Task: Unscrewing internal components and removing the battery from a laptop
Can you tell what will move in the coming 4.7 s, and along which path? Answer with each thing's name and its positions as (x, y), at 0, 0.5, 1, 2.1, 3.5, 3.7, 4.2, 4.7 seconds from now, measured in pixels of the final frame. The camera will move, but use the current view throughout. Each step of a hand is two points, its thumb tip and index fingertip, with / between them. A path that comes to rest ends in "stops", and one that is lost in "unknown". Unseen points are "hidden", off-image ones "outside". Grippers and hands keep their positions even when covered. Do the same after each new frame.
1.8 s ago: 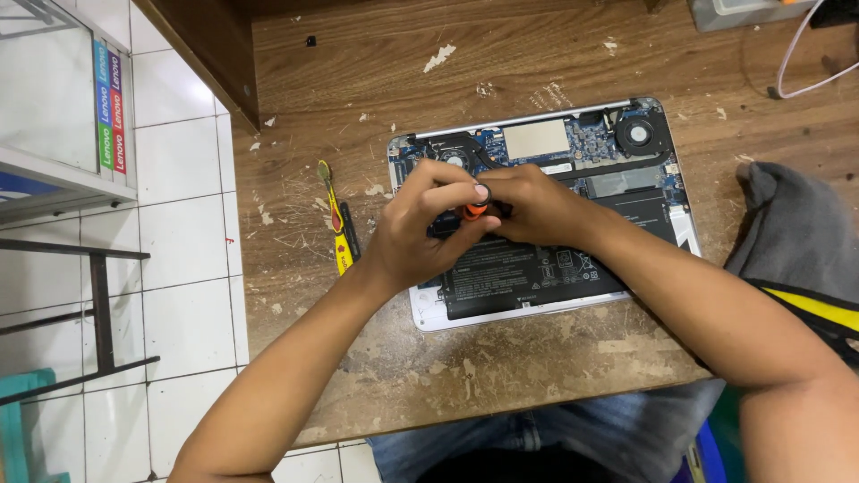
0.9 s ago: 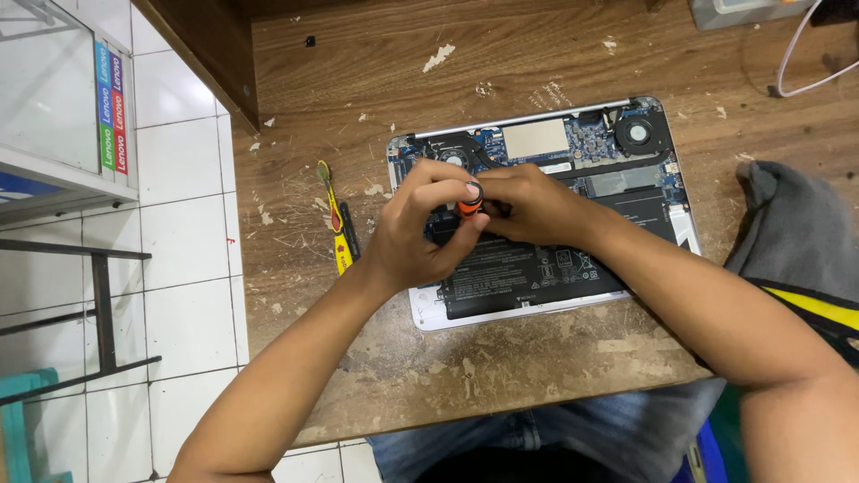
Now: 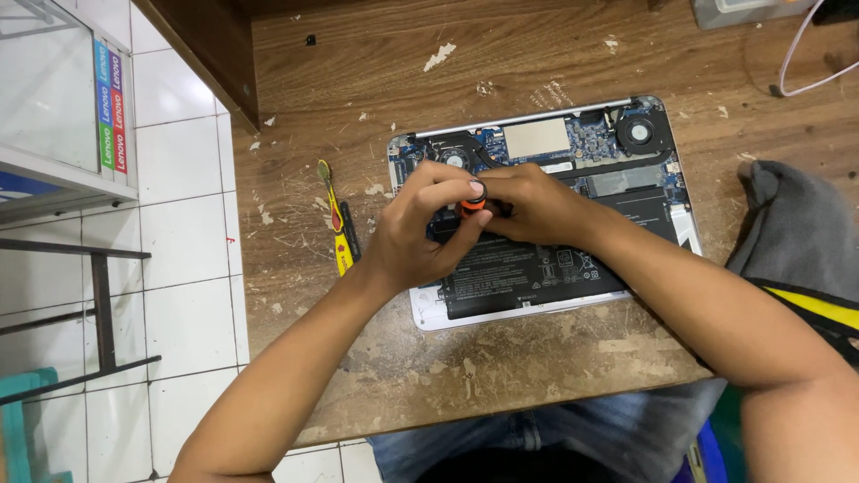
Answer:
left hand: (486, 212)/(480, 191) (489, 213)/(487, 196) (489, 214)/(491, 194) (491, 217)/(495, 173) (478, 202)/(478, 166) (479, 203)/(480, 167) (472, 200)/(467, 167) (468, 200)/(459, 170)
right hand: (469, 221)/(470, 212) (476, 218)/(478, 213) (476, 218)/(472, 210) (478, 221)/(469, 210) (489, 217)/(454, 193) (490, 216)/(453, 190) (487, 223)/(451, 196) (477, 220)/(470, 210)

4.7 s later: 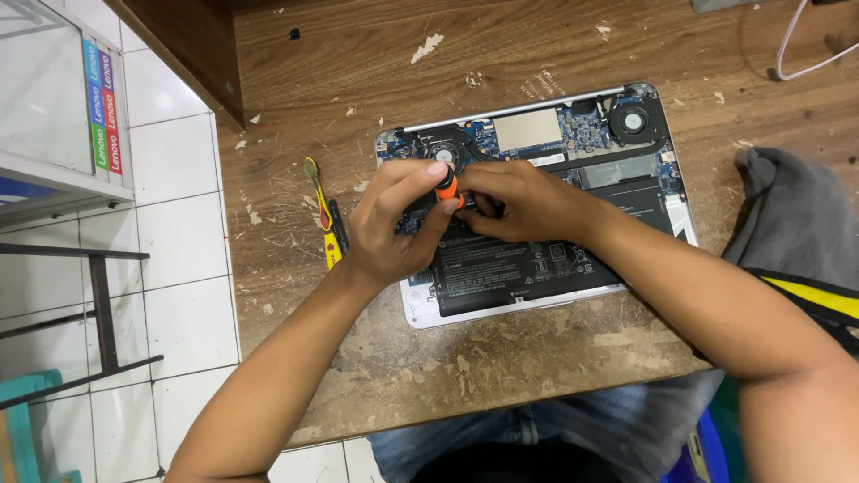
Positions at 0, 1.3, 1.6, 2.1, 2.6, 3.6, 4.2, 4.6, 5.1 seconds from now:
orange and black screwdriver: (448, 189) (437, 180) (462, 191) (497, 197) (495, 177) (488, 184) (474, 193) (468, 198) (455, 210)
left hand: (453, 197)/(441, 166) (440, 191)/(414, 160) (473, 203)/(444, 170) (464, 197)/(463, 164) (424, 196)/(429, 207) (398, 211)/(407, 202) (379, 211)/(383, 209) (377, 219)/(379, 218) (357, 220)/(368, 217)
right hand: (467, 215)/(459, 206) (456, 207)/(460, 202) (450, 209)/(466, 204) (457, 217)/(453, 205) (462, 197)/(458, 177) (458, 200)/(452, 178) (453, 222)/(444, 196) (451, 216)/(441, 197) (455, 215)/(438, 204)

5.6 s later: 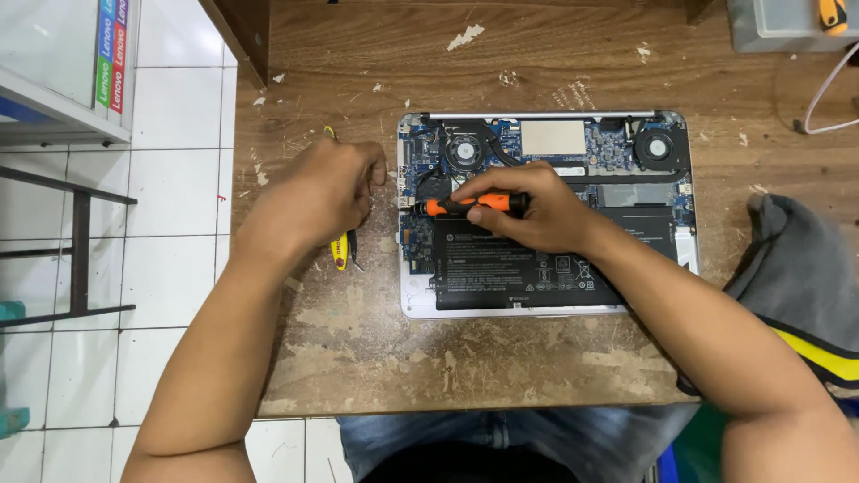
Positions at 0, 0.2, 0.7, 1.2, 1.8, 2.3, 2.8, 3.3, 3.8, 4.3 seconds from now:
orange and black screwdriver: (466, 205) (463, 205) (476, 199) (568, 142) (630, 109) (624, 110) (568, 155) (533, 191) (538, 205) (516, 212)
black laptop battery: (553, 263) (553, 263) (553, 263) (553, 263) (553, 263) (553, 263) (553, 263) (553, 263) (553, 263) (527, 254)
left hand: (353, 208)/(366, 196) (350, 211)/(366, 199) (365, 200)/(371, 192) (461, 211)/(467, 202) (480, 264)/(484, 220) (486, 315)/(525, 235) (475, 272)/(525, 235) (461, 294)/(501, 229) (464, 291)/(521, 231) (460, 291)/(520, 222)
right hand: (470, 211)/(455, 196) (468, 211)/(451, 196) (476, 203)/(469, 187) (577, 110)/(556, 138) (681, 56)/(617, 123) (676, 53)/(614, 127) (568, 115)/(560, 177) (492, 210)/(532, 207) (522, 251)/(537, 218) (538, 314)/(516, 215)

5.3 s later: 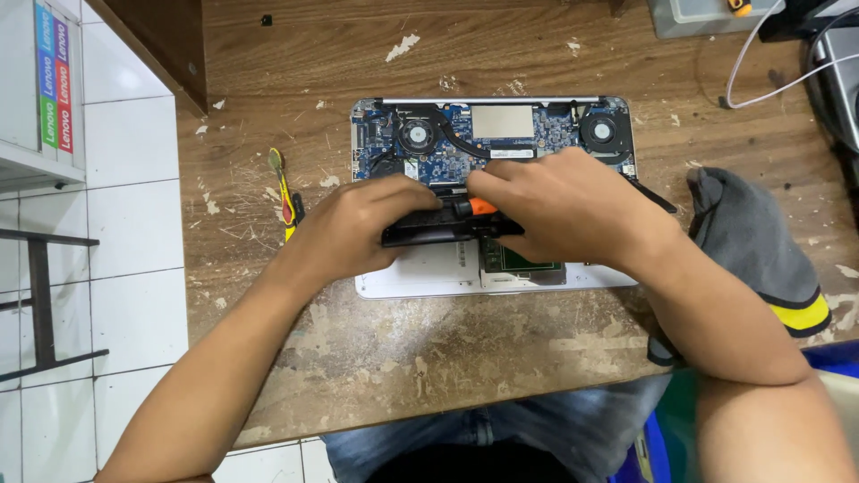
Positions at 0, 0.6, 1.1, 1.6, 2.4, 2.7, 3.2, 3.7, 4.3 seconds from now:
orange and black screwdriver: (487, 207) (508, 194) (563, 266) (561, 264) (572, 234) (567, 231) (562, 219) (488, 237) (491, 194)
black laptop battery: (502, 225) (505, 211) (546, 285) (546, 280) (574, 248) (569, 245) (561, 238) (489, 238) (470, 258)
opened silver laptop: (495, 195) (495, 195) (495, 195) (499, 189) (502, 152) (487, 142) (483, 129) stops
left hand: (390, 245)/(435, 207) (419, 219)/(428, 200) (431, 301)/(472, 275) (482, 298)/(481, 276) (482, 267)/(472, 240) (487, 244)/(463, 228) (450, 216)/(442, 185) (428, 270)/(450, 167) (391, 221)/(449, 165)
right hand: (502, 242)/(498, 198) (548, 205)/(529, 191) (610, 274)/(596, 264) (615, 268)/(595, 262) (603, 249)/(602, 240) (592, 244)/(599, 236) (611, 236)/(590, 225) (534, 238)/(514, 235) (480, 231)/(448, 187)

